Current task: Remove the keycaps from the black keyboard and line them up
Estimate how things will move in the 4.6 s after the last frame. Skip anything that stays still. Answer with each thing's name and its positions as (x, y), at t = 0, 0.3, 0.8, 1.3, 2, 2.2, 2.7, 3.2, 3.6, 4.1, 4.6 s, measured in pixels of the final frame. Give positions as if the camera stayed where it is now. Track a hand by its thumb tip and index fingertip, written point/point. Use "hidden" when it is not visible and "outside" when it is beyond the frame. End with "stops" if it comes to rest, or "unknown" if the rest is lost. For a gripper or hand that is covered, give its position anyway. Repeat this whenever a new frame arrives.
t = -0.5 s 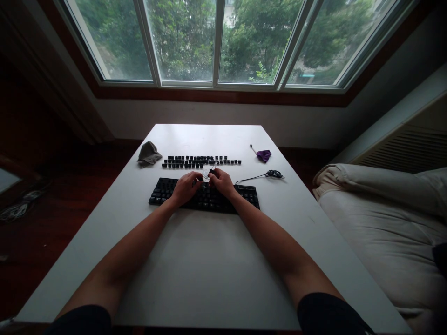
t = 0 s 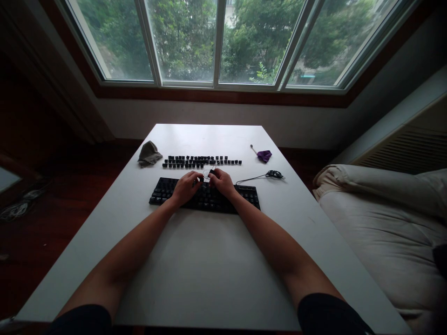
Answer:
black keycap: (200, 178) (200, 178) (200, 178) (200, 178) (201, 179) (201, 179) (202, 180) (201, 180) (197, 175) (206, 164) (205, 166)
left hand: (200, 183)/(204, 178) (200, 183)/(203, 180) (201, 183)/(203, 180) (200, 184)/(203, 181) (201, 185)/(203, 181) (201, 185)/(203, 181) (202, 185)/(203, 181) (202, 185)/(204, 181) (200, 177)/(201, 174) (207, 166)/(208, 164) (207, 167)/(208, 165)

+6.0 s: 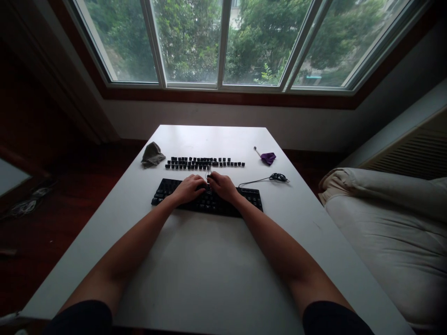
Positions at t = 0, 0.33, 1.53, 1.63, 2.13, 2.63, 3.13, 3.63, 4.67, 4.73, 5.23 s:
left hand: (204, 190)/(207, 186) (206, 191)/(209, 190) (205, 191)/(208, 190) (205, 191)/(207, 190) (202, 188)/(203, 188) (203, 191)/(205, 187) (206, 192)/(207, 189) (206, 188)/(209, 185) (204, 184)/(206, 186) stops

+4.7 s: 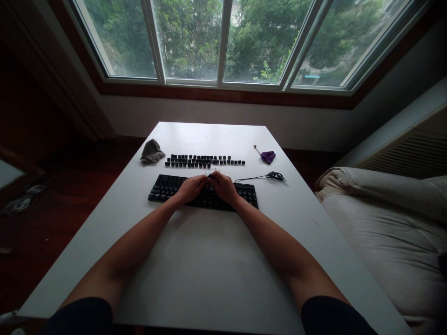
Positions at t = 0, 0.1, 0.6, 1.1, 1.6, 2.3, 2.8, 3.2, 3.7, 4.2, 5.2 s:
wire keycap puller: (211, 175) (211, 175) (213, 174) (216, 172) (234, 165) (235, 165) (235, 166) (234, 166) (233, 166) (230, 167) (222, 171)
black keycap: (207, 180) (207, 180) (206, 178) (203, 176) (205, 170) (214, 163) stops
left hand: (206, 182)/(207, 184) (206, 182)/(207, 184) (205, 179)/(208, 181) (204, 179)/(205, 174) (205, 173)/(206, 171) (215, 164)/(215, 164) (215, 164)/(216, 166) (215, 164)/(215, 164) (210, 166)/(211, 168) (208, 195)/(209, 186) (206, 194)/(206, 186)
right hand: (209, 180)/(210, 181) (209, 180)/(210, 181) (212, 177)/(212, 179) (215, 174)/(215, 177) (234, 164)/(233, 169) (234, 164)/(232, 169) (233, 164)/(232, 169) (233, 164)/(232, 169) (233, 164)/(232, 169) (228, 165)/(229, 167) (223, 173)/(221, 171)

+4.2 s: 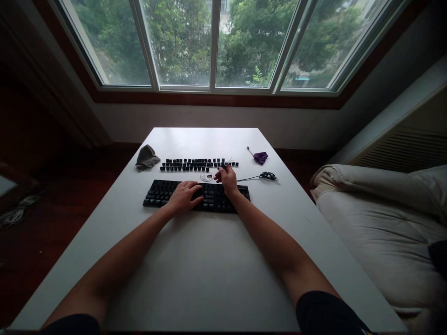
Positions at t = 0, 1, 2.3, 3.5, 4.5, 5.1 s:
wire keycap puller: (223, 168) (215, 173) (215, 173) (215, 174) (215, 166) (208, 171)
left hand: (202, 197)/(203, 188) (200, 197)/(200, 188) (200, 197)/(201, 188) (200, 197)/(201, 188) (203, 204)/(204, 189) (204, 207)/(204, 189)
right hand: (221, 167)/(222, 169) (217, 175)/(215, 173) (217, 177)/(213, 172) (216, 177)/(213, 173) (218, 167)/(219, 168) (208, 175)/(210, 173)

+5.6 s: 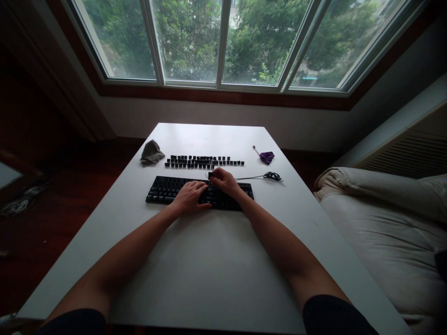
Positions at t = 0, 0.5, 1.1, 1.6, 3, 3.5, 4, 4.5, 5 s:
wire keycap puller: (211, 175) (211, 177) (209, 180) (210, 180) (211, 177) (209, 178) (209, 177) (211, 176) (229, 164)
left hand: (211, 205)/(210, 187) (210, 205)/(210, 187) (210, 205)/(210, 188) (210, 205)/(210, 188) (204, 189)/(205, 185) (203, 188)/(206, 185) (203, 186)/(207, 186) (201, 184)/(203, 186) (200, 183)/(201, 180)
right hand: (211, 179)/(213, 177) (211, 183)/(215, 181) (211, 186)/(212, 185) (209, 185)/(211, 186) (207, 182)/(210, 183) (205, 184)/(210, 186) (206, 183)/(209, 185) (206, 184)/(208, 184) (223, 167)/(226, 170)

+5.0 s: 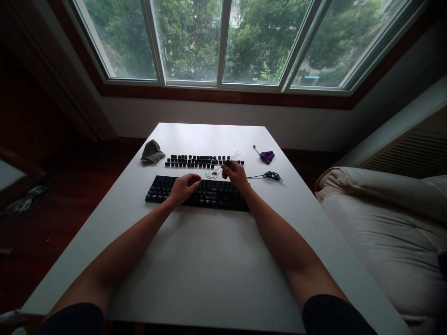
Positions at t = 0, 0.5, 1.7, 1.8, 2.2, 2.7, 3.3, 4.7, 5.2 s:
wire keycap puller: (228, 164) (250, 161) (251, 164) (251, 164) (254, 165) (257, 167) (261, 173) (218, 167) (223, 168)
black keycap: (199, 181) (215, 164) stops
left hand: (199, 182)/(200, 179) (215, 168)/(218, 166) (218, 165)/(218, 165) (216, 165)/(216, 166) (208, 179)/(209, 180) (214, 202)/(214, 190) (215, 204)/(213, 189) (210, 198)/(213, 187) (211, 198)/(213, 187)
right hand: (222, 167)/(225, 170) (247, 160)/(246, 165) (247, 164)/(246, 168) (247, 164)/(246, 168) (250, 164)/(248, 168) (252, 167)/(251, 171) (257, 171)/(260, 174) (219, 170)/(219, 168) (222, 171)/(222, 162)

